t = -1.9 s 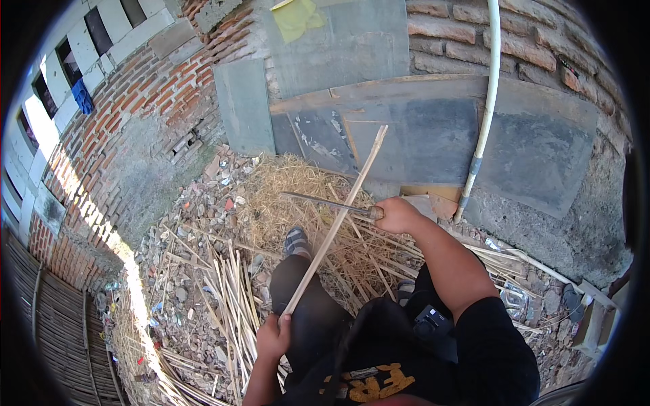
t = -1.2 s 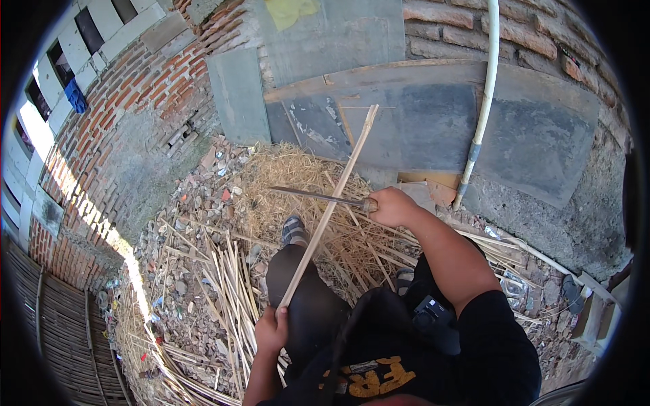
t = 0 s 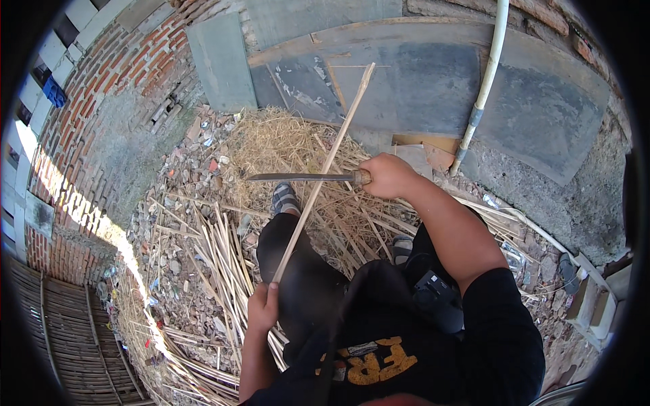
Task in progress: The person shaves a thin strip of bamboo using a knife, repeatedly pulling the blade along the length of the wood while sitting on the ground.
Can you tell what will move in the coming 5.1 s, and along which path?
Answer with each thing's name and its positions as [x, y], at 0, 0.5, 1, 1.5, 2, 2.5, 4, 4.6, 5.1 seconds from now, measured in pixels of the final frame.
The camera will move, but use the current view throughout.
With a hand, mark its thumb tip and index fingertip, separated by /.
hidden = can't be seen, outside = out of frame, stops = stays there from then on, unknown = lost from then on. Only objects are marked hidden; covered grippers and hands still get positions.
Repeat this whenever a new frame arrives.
long knife with wooden handle: [310, 177] [323, 159] [313, 187] [308, 203] [309, 192] [306, 198] [323, 152] [301, 209] [300, 212]
thin bamboo strip: [323, 175] [323, 174] [324, 177] [325, 178] [322, 176] [318, 179] [328, 181] [321, 189] [325, 192]
left hand: [274, 283]/[271, 295] [275, 283]/[271, 293] [280, 285]/[270, 292] [279, 285]/[269, 292] [272, 284]/[269, 299] [282, 286]/[272, 292] [281, 286]/[268, 293] [281, 293]/[272, 302] [284, 294]/[270, 302]
right hand: [370, 188]/[367, 179] [369, 183]/[371, 172] [369, 194]/[369, 184] [368, 200]/[367, 188] [369, 192]/[370, 182] [368, 196]/[366, 186] [375, 175]/[376, 166] [364, 201]/[360, 193] [363, 202]/[360, 195]

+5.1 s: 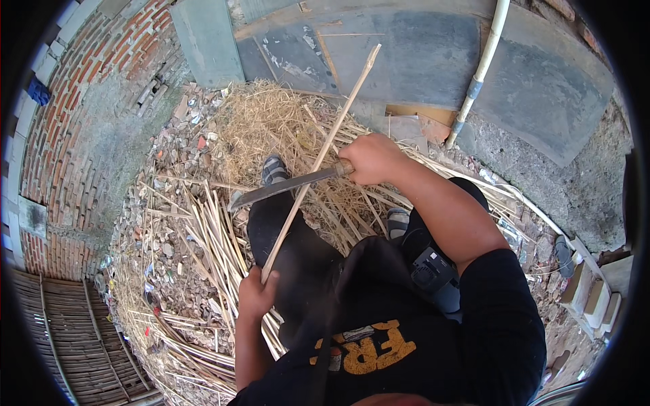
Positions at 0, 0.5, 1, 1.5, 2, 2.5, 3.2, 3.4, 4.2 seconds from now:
long knife with wooden handle: [291, 184] [293, 179] [290, 199] [294, 194] [293, 195] [304, 184] [313, 135] [299, 159] [315, 111]
thin bamboo strip: [318, 162] [315, 163] [319, 166] [318, 168] [305, 175] [308, 179] [315, 176] [311, 174] [309, 173]
left hand: [277, 271]/[264, 280] [272, 281]/[262, 291] [272, 279]/[264, 291] [270, 283]/[263, 292] [276, 292]/[264, 300] [277, 300]/[269, 308] [280, 293]/[266, 302] stops
right hand: [358, 173]/[355, 165] [361, 167]/[356, 159] [356, 177]/[351, 172] [359, 170]/[355, 163] [356, 176]/[352, 169] [368, 169]/[363, 162] [374, 147]/[372, 142] [367, 156]/[362, 149] [377, 132]/[372, 123]

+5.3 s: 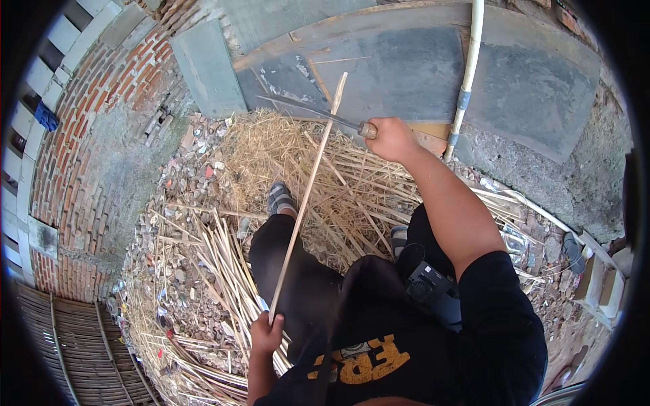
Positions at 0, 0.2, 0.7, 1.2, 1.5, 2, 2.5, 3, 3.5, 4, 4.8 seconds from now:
long knife with wooden handle: [319, 112] [297, 182] [303, 155] [297, 164] [298, 166] [293, 164] [292, 214] [294, 226] [291, 175] [307, 135] [306, 134]
right hand: [368, 143]/[368, 138] [359, 172]/[356, 165] [363, 163]/[363, 153] [363, 171]/[360, 164] [360, 171]/[356, 164] [357, 181]/[356, 177] [353, 185]/[345, 181] [351, 194]/[347, 190] [357, 175]/[355, 168] [366, 151]/[364, 144] [366, 151]/[364, 141]

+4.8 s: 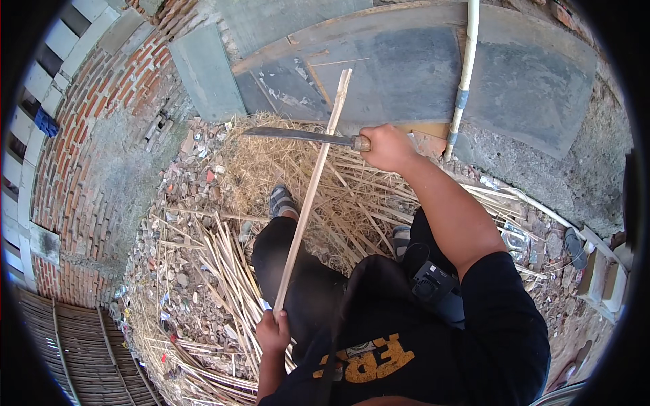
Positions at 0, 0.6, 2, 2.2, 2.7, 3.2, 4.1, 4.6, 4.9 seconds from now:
long knife with wooden handle: [308, 136] [318, 122] [320, 122] [303, 178] [315, 132] [318, 133] [321, 130] [304, 165] [297, 183]
thin bamboo strip: [311, 193] [308, 192] [314, 192] [311, 190] [309, 189] [310, 207] stops
left hand: [282, 310]/[276, 322] [281, 310]/[276, 321] [281, 309]/[274, 319] [280, 310]/[274, 319] [274, 311]/[276, 324] [272, 324]/[277, 336] [283, 320]/[278, 327] stops
right hand: [368, 152]/[366, 142] [374, 144]/[371, 132] [375, 143]/[374, 135] [365, 164]/[363, 156] [375, 145]/[373, 138] [375, 148]/[375, 141] [371, 149]/[370, 143] [364, 170]/[360, 162] [361, 188]/[355, 180]

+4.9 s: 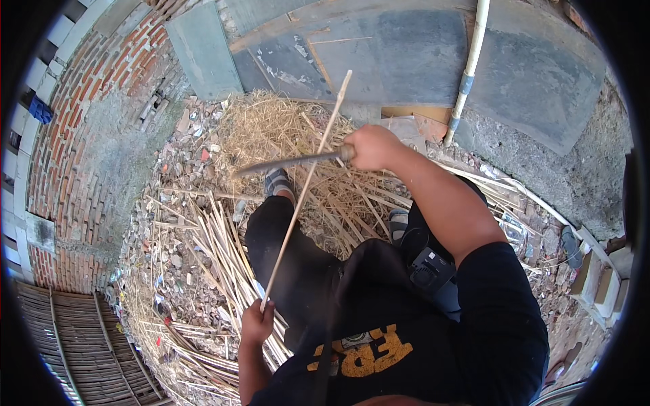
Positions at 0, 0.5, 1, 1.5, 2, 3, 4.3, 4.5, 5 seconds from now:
long knife with wooden handle: [294, 160] [299, 140] [296, 169] [294, 158] [295, 177] [366, 57] [302, 149] [300, 156] [293, 174]
left hand: [272, 302]/[268, 310] [271, 302]/[270, 310] [271, 302]/[269, 311] [271, 302]/[268, 312] [269, 303]/[267, 312] [269, 310]/[257, 297] [276, 304]/[272, 312] stops
right hand: [360, 167]/[353, 159] [358, 150]/[356, 145] [360, 159]/[350, 154] [359, 164]/[352, 157] [357, 154]/[355, 148] [372, 107]/[378, 107] [364, 157]/[357, 151] [360, 161]/[356, 156] [355, 167]/[350, 161]

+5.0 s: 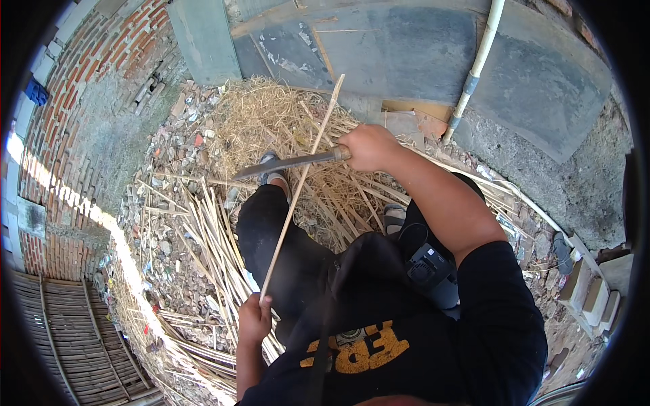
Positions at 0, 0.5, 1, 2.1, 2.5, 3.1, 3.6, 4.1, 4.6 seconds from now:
long knife with wooden handle: [291, 162] [292, 163] [290, 165] [300, 150] [291, 160] [297, 152] [293, 164] stops
right hand: [356, 159]/[351, 151] [357, 155]/[351, 149] [353, 150]/[350, 147] [372, 143]/[360, 131] [359, 148]/[351, 144] [362, 140]/[355, 136] [357, 141]/[354, 137] [362, 143]/[354, 134] [363, 140]/[356, 136]

